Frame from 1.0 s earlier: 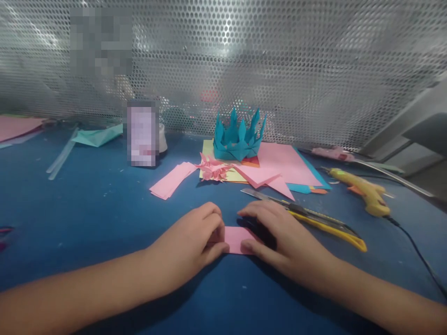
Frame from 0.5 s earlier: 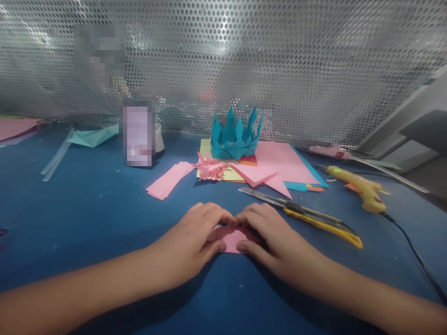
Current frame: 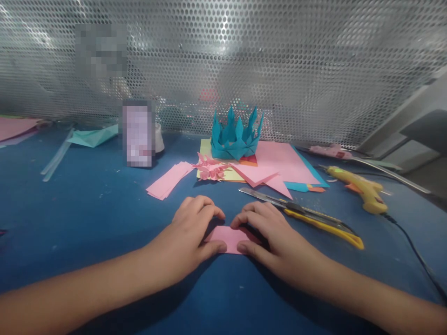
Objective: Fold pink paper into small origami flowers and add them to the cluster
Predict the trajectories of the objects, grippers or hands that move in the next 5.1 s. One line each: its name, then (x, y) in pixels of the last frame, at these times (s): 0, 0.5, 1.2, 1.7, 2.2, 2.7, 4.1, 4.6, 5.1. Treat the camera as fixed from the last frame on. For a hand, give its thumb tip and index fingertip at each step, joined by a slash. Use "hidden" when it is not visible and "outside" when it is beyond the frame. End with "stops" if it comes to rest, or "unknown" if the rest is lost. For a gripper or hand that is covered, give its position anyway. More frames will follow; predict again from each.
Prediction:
left hand: (225, 242)/(225, 223) (223, 241)/(229, 242) (219, 246)/(219, 250) (221, 244)/(221, 249) (221, 245)/(216, 250) (222, 241)/(218, 247) (207, 237)/(208, 245) (206, 235)/(204, 248) (207, 239)/(206, 252)
right hand: (241, 239)/(234, 230) (242, 230)/(238, 230) (253, 247)/(242, 248) (252, 249)/(240, 249) (251, 251)/(243, 252) (253, 251)/(244, 251) (247, 255)/(248, 265) (248, 258)/(251, 266) (245, 257)/(239, 253)

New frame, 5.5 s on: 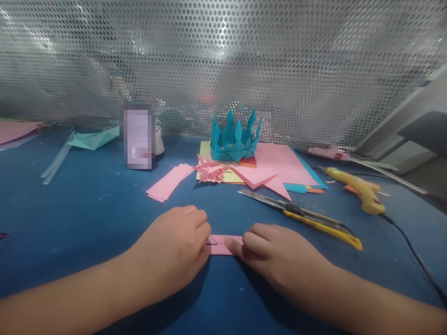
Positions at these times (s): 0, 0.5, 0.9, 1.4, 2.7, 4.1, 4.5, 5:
small folded pink paper piece: (228, 245) (233, 245) (235, 246) (235, 242) (257, 221) (248, 230) (247, 225) (238, 217)
left hand: (206, 235)/(198, 248) (222, 254)/(219, 259) (221, 251)/(222, 259) (224, 243)/(226, 247) (252, 218)/(246, 238) (254, 218)/(241, 233) (252, 219)/(243, 226) (241, 210)/(237, 216)
right hand: (244, 260)/(235, 251) (256, 247)/(245, 251) (264, 245)/(255, 250) (244, 248)/(235, 243) (254, 226)/(257, 217) (249, 231)/(253, 228) (247, 219)/(254, 215) (254, 223)/(250, 226)

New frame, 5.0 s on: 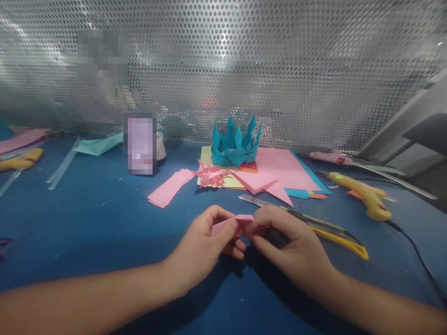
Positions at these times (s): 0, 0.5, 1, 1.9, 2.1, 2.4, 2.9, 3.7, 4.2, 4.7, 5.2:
small folded pink paper piece: (238, 225) (238, 227) (237, 227) (232, 220) (232, 219) (233, 220) (232, 222) (236, 224) (237, 238) (239, 228) (241, 229)
left hand: (240, 218)/(237, 224) (252, 240)/(241, 227) (249, 234)/(241, 227) (242, 218)/(237, 219) (240, 216)/(236, 218) (239, 218)/(234, 219) (241, 219)/(239, 221) (245, 218)/(243, 221) (250, 246)/(238, 235) (245, 222)/(235, 221) (246, 226)/(235, 227)
right hand: (254, 232)/(250, 236) (252, 234)/(249, 239) (252, 238)/(243, 242) (253, 230)/(245, 221) (255, 235)/(243, 222) (255, 233)/(245, 218) (255, 240)/(245, 233) (253, 234)/(250, 225) (245, 243)/(244, 236) (249, 232)/(244, 231) (245, 231)/(248, 238)

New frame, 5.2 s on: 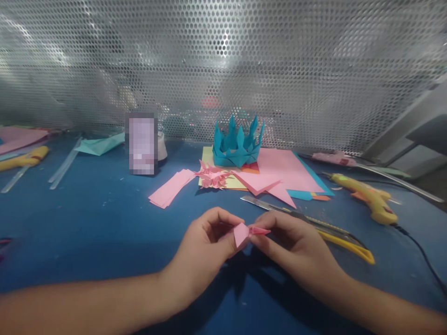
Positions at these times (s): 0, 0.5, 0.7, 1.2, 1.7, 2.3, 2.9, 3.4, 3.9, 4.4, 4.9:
small folded pink paper piece: (246, 233) (247, 234) (242, 230) (239, 239) (235, 242) (238, 239) (238, 239) (239, 241) (235, 236) (238, 241) (240, 243)
left hand: (251, 229)/(239, 230) (252, 231)/(242, 231) (249, 229)/(241, 229) (241, 232)/(237, 240) (247, 242)/(235, 239) (247, 234)/(239, 235) (248, 236)/(241, 241) (251, 245)/(243, 244) (249, 232)/(241, 241) (252, 242)/(243, 246) (247, 251)/(249, 250)
right hand: (250, 235)/(253, 242) (252, 232)/(257, 240) (250, 234)/(250, 239) (246, 241)/(245, 252) (246, 242)/(241, 248) (246, 241)/(251, 252) (247, 233)/(257, 246) (248, 234)/(255, 246) (249, 227)/(244, 236) (249, 228)/(256, 245) (252, 244)/(241, 245)

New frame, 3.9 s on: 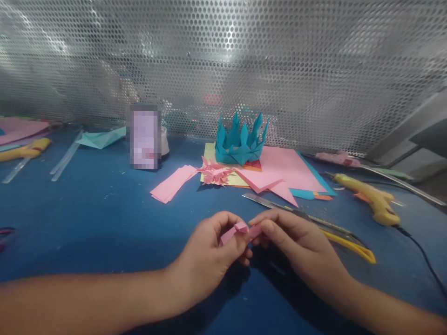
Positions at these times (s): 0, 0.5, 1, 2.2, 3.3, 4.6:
small folded pink paper piece: (242, 232) (245, 237) (247, 238) (252, 238) (252, 223) (257, 231)
left hand: (257, 228)/(248, 237) (259, 239)/(249, 242) (254, 247)/(255, 246) (267, 236)/(250, 245) (261, 228)/(258, 232) (264, 239)/(258, 245)
right hand: (257, 223)/(252, 232) (256, 224)/(263, 242) (260, 240)/(249, 241) (256, 233)/(257, 239) (253, 237)/(267, 248) (267, 231)/(260, 212)

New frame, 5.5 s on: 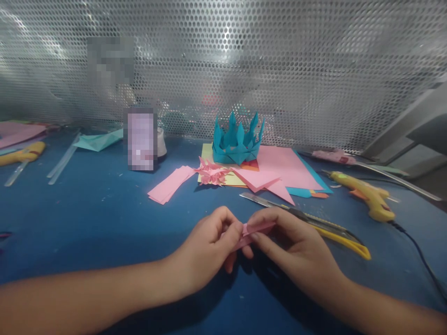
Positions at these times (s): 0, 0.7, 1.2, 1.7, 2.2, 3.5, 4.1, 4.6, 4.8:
small folded pink paper piece: (249, 232) (251, 237) (247, 243) (251, 237) (240, 226) (239, 227) (237, 220) stops
left hand: (244, 220)/(239, 236) (248, 229)/(240, 243) (251, 227)/(243, 240) (258, 237)/(245, 243) (238, 218)/(238, 226) (252, 239)/(238, 225) (248, 220)/(247, 221) stops
right hand: (253, 234)/(250, 233) (250, 237)/(246, 233) (250, 240)/(249, 236) (251, 238)/(252, 234) (252, 230)/(252, 231) (253, 235)/(245, 239) (257, 229)/(251, 223) (255, 235)/(245, 226) (261, 223)/(252, 219)

